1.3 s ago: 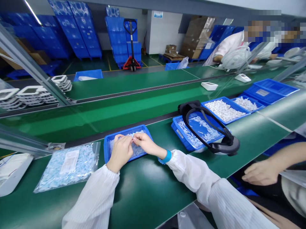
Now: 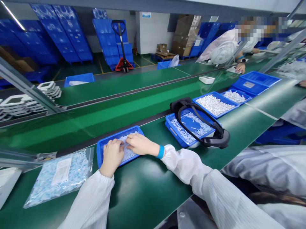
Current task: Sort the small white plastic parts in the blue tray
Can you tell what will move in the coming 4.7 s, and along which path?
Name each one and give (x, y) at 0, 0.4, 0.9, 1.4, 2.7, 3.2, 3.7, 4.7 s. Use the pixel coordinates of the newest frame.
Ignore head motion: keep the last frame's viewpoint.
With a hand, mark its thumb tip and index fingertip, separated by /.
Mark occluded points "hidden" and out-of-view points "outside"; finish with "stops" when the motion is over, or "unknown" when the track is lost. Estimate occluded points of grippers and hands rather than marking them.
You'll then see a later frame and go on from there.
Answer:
left hand: (122, 146)/(124, 145) (122, 146)/(123, 146) (122, 145)/(123, 144) (121, 145)/(123, 145) (118, 140)/(123, 139) (123, 143)/(128, 141) (126, 143)/(126, 143) (126, 143)/(126, 145)
right hand: (126, 146)/(127, 144) (129, 147)/(130, 146) (130, 145)/(130, 146) (129, 144)/(130, 146) (136, 133)/(133, 135) (136, 137)/(136, 140) (125, 139)/(123, 139) (126, 140)/(129, 143)

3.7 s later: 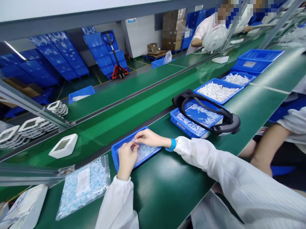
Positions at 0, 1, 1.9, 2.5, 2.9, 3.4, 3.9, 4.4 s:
right hand: (136, 141)/(134, 142) (137, 142)/(140, 145) (139, 144)/(139, 147) (140, 144)/(141, 147) (138, 140)/(141, 141) (137, 141)/(137, 142) (137, 139)/(138, 141) (137, 142)/(140, 146)

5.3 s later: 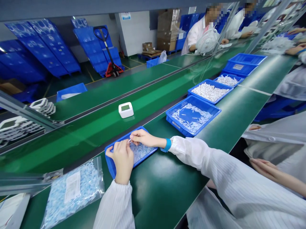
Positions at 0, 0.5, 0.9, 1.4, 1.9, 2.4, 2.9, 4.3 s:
small white plastic part: (130, 140) (129, 140) (129, 141) (132, 142) (141, 119) hidden hidden hidden
left hand: (127, 143)/(130, 141) (126, 144)/(130, 145) (128, 146)/(132, 148) (130, 146)/(134, 148) (135, 145)/(135, 139) (133, 148)/(135, 146) (128, 150)/(132, 146) (131, 144)/(133, 142)
right hand: (129, 137)/(135, 143) (129, 140)/(133, 144) (129, 141)/(135, 146) (130, 142)/(138, 146) (142, 120)/(148, 124) (166, 113)/(168, 114) (136, 141)/(138, 142) (128, 137)/(130, 141)

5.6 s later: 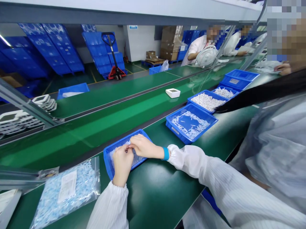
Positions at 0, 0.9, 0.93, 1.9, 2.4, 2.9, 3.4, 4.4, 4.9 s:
left hand: (129, 147)/(132, 148) (130, 144)/(131, 140) (130, 144)/(132, 141) (128, 148)/(132, 151) (129, 148)/(133, 148) (130, 144)/(131, 139) (127, 145)/(131, 145) (128, 151)/(133, 152) (126, 149)/(131, 151)
right hand: (133, 144)/(134, 148) (130, 139)/(134, 143) (130, 139)/(134, 143) (130, 143)/(136, 148) (130, 140)/(135, 146) (131, 138)/(135, 144) (130, 140)/(133, 146) (133, 144)/(135, 149) (133, 146)/(134, 151)

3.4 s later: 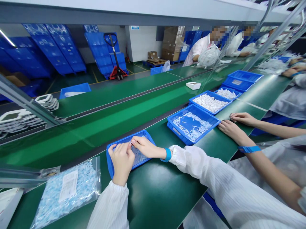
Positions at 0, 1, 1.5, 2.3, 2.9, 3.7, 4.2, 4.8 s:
small white plastic part: (131, 141) (133, 144) (131, 146) (153, 112) hidden hidden hidden hidden
left hand: (128, 145)/(132, 146) (129, 152)/(134, 152) (128, 150)/(132, 151) (127, 144)/(125, 136) (129, 150)/(130, 145) (129, 150)/(130, 149) (132, 146)/(132, 139) (134, 145)/(135, 147)
right hand: (132, 141)/(135, 147) (135, 144)/(136, 149) (134, 146)/(135, 151) (155, 114)/(154, 116) (160, 133)/(160, 134) (142, 145)/(143, 147) (135, 140)/(133, 140) (135, 142)/(138, 144)

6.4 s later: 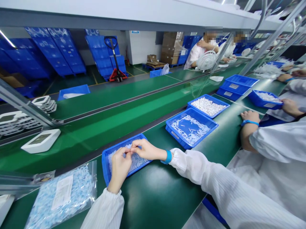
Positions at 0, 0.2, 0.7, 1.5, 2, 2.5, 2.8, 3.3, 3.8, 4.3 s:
small white plastic part: (130, 149) (132, 148) (136, 151) (136, 154) (136, 147) stops
left hand: (130, 150)/(132, 152) (132, 150)/(133, 151) (137, 153)/(135, 154) (136, 155)/(136, 157) (137, 150)/(136, 152) unknown
right hand: (132, 149)/(133, 153) (133, 148)/(134, 150) (138, 150)/(140, 152) (141, 154)/(140, 156) (136, 149)/(138, 150) (137, 147)/(142, 150) (138, 146)/(141, 149) (138, 144)/(140, 148) (138, 147)/(141, 149) (138, 148)/(143, 151)

